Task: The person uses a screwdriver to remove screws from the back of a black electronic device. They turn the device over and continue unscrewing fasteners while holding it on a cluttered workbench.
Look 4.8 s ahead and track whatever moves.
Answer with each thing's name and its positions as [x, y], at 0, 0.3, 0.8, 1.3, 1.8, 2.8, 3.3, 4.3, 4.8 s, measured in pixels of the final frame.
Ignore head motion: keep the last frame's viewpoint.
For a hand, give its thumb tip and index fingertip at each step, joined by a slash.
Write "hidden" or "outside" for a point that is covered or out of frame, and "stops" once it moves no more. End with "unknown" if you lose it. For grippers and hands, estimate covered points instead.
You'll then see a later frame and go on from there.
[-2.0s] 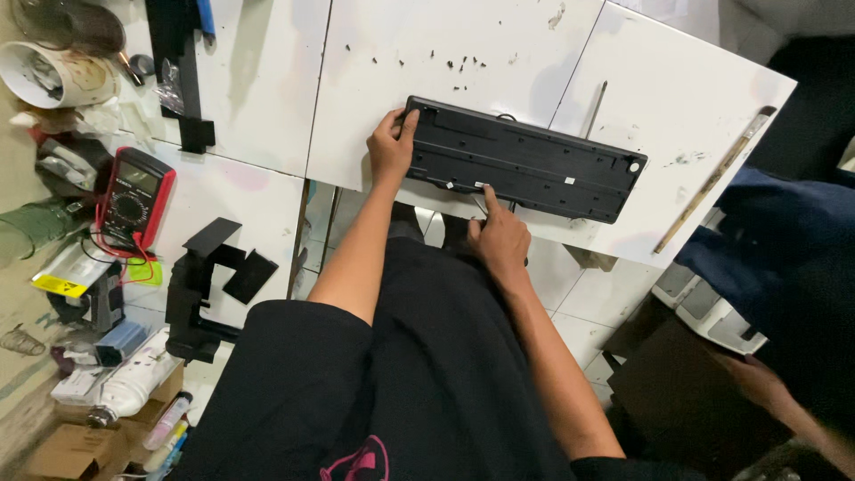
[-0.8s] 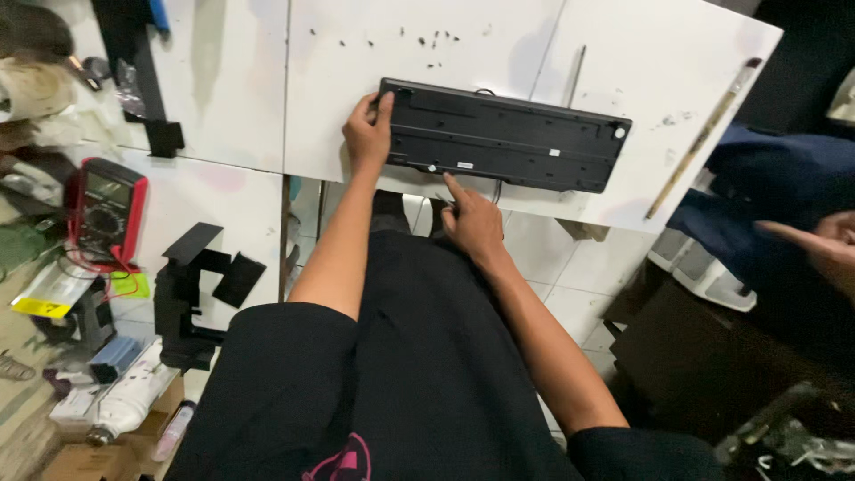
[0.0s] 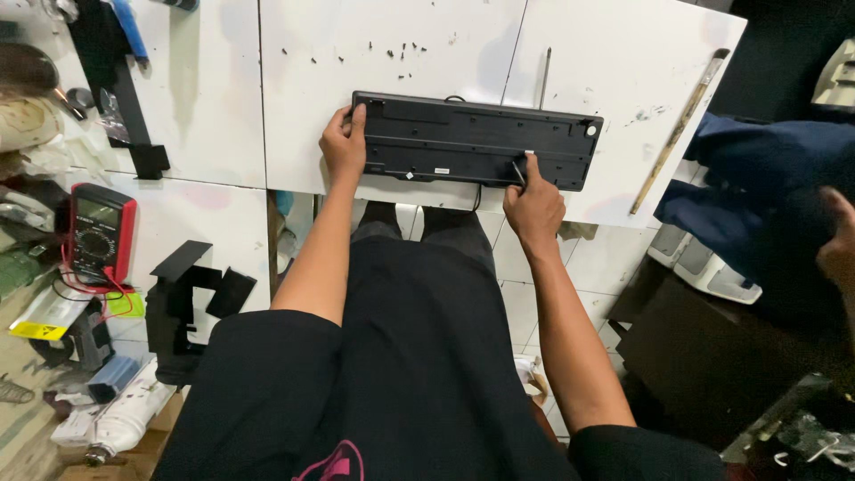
black keyboard: [476, 142] [470, 145] [354, 209] [368, 177] [386, 162] stops
yellow and black screwdriver: [520, 174] [541, 175] [494, 158] [509, 109] stops
yellow and black screwdriver: [545, 81] [545, 81] [545, 81] [525, 114] [456, 219] [447, 207] [442, 194] [436, 187] [450, 191]
left hand: [362, 103]/[357, 107] [357, 100]/[353, 107] [231, 192]/[232, 189] [250, 160]/[247, 159] [313, 161]/[260, 142] [444, 180]/[440, 162] [444, 181]/[440, 167] [452, 183]/[458, 157] [443, 185]/[452, 161]
right hand: [520, 196]/[529, 163] [532, 190]/[530, 173] [484, 137]/[493, 126] [521, 129]/[548, 105] [478, 240]/[477, 218] [472, 210]/[470, 202] [472, 207]/[468, 201] [460, 205]/[479, 215] [480, 219]/[474, 206]

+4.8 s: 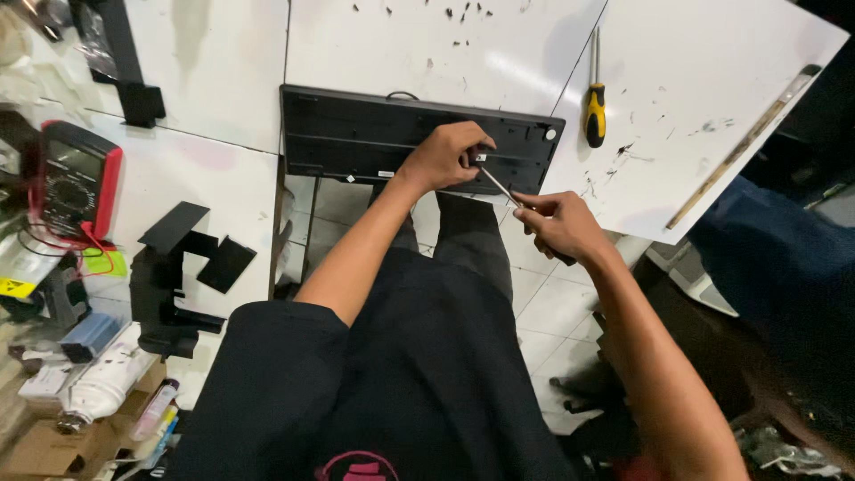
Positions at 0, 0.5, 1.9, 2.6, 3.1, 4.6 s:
yellow and black screwdriver: [518, 204] [537, 220] [521, 205] [500, 188] hidden [517, 195]
left hand: [481, 173]/[498, 149] [471, 159]/[468, 158] [477, 168]/[479, 175] [499, 174]/[509, 166] [513, 168]/[536, 136] [492, 177]/[509, 158]
right hand: [523, 222]/[515, 204] [533, 248]/[543, 216] [525, 229]/[531, 211] [500, 210]/[503, 198] [523, 218]/[521, 199] [530, 202]/[536, 200]

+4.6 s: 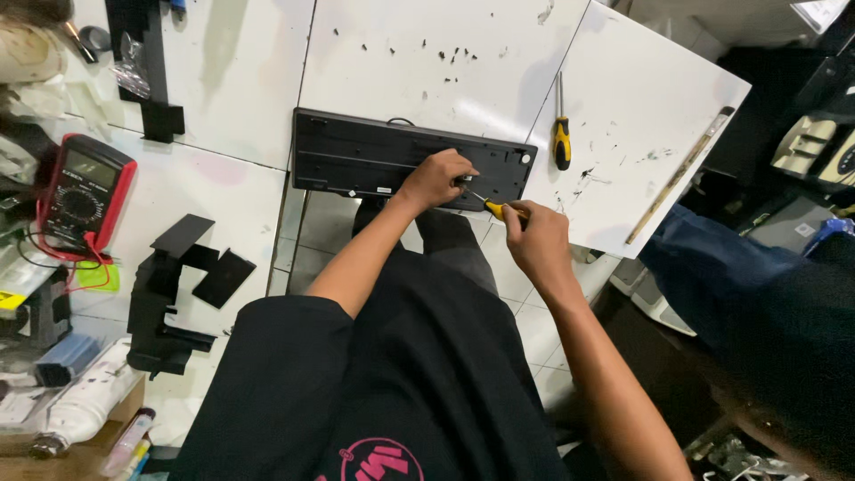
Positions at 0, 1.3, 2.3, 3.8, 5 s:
yellow and black screwdriver: [493, 207] [507, 217] [507, 215] [504, 199] [510, 212]
left hand: [470, 195]/[484, 179] [473, 151]/[478, 139] [473, 150]/[479, 141] [460, 181]/[467, 166] [472, 185]/[472, 182]
right hand: [504, 213]/[510, 213] [521, 233]/[525, 224] [522, 231]/[525, 222] [517, 204]/[521, 217] [521, 231]/[520, 216]

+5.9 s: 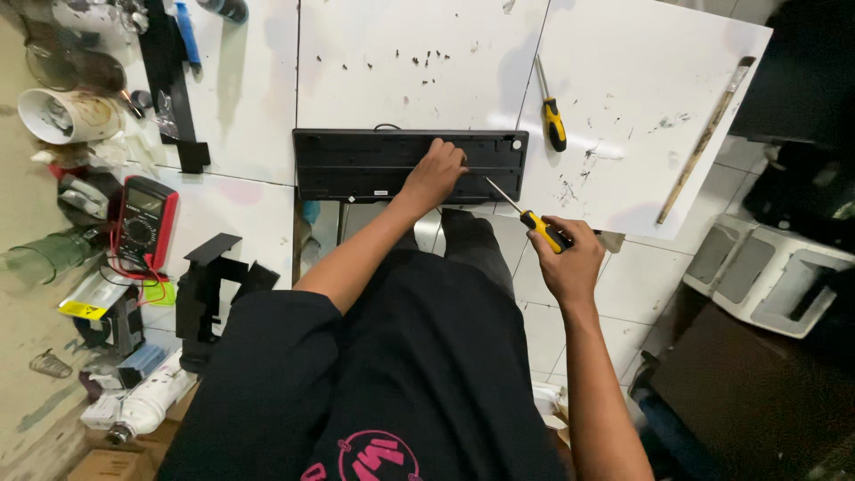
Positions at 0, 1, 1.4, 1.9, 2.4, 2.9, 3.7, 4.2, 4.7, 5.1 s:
black keyboard: [409, 166] [407, 168] [438, 162] [495, 156] [479, 155] [487, 150] [547, 179] [521, 187] [563, 135] [569, 152]
yellow and black screwdriver: [533, 222] [555, 178] [553, 209] [553, 209] [553, 209] [553, 209] [553, 209] [553, 209] [553, 209] hidden
left hand: [470, 176]/[461, 170] [456, 215]/[487, 144] [486, 218]/[499, 115] [524, 215]/[517, 79] [510, 180]/[500, 69] [521, 183]/[501, 69] [590, 215]/[637, 178] [546, 231]/[569, 199] [552, 237]/[536, 100] [492, 255]/[472, 125]
right hand: [531, 240]/[545, 224] [545, 199]/[567, 175] [552, 175]/[547, 144] [604, 141]/[544, 162] [584, 96]/[529, 117] [607, 104]/[554, 126] [627, 195]/[609, 160] [590, 216]/[577, 185] [701, 172]/[667, 153] [775, 204]/[796, 203]

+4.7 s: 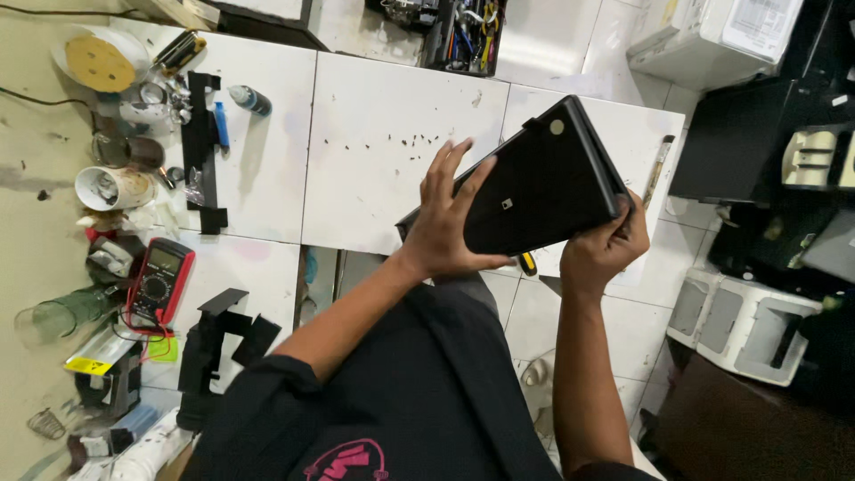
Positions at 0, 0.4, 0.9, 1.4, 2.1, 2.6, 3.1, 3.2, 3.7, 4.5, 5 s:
black keyboard: [521, 190] [528, 203] [508, 236] [508, 225] [513, 225] [528, 221] [523, 227] [522, 226] [527, 233] [518, 234] [517, 231]
left hand: [521, 270]/[497, 165] [474, 290]/[451, 185] [368, 312]/[306, 228] [346, 250]/[296, 184] [364, 275]/[292, 182] [425, 298]/[306, 188] [421, 287]/[326, 182] [419, 285]/[325, 182] [415, 289]/[324, 186] [398, 290]/[320, 194] [414, 293]/[324, 189]
right hand: [628, 214]/[603, 202] [686, 236]/[705, 235] [724, 261]/[704, 223] [730, 290]/[707, 247] [710, 266]/[690, 234] [706, 253]/[694, 210] [720, 280]/[703, 214] [730, 285]/[713, 219] [733, 295]/[722, 234] [729, 301]/[714, 239] [736, 299]/[716, 232]

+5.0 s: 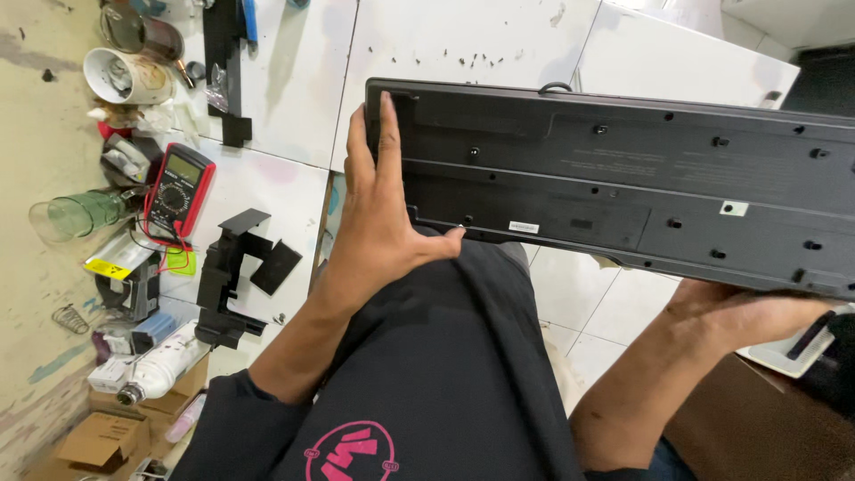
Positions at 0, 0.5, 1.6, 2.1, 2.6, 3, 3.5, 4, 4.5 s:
black keyboard: [601, 184] [596, 185] [582, 191] [579, 189] [586, 184] [591, 187] [601, 174] [631, 182] [591, 168]
left hand: [467, 240]/[383, 104] [473, 253]/[384, 106] [464, 239]/[386, 106] [464, 237]/[386, 105] [433, 243]/[370, 115] [411, 274]/[344, 132] [401, 237]/[367, 130] [614, 277]/[713, 145] [580, 249]/[624, 124]

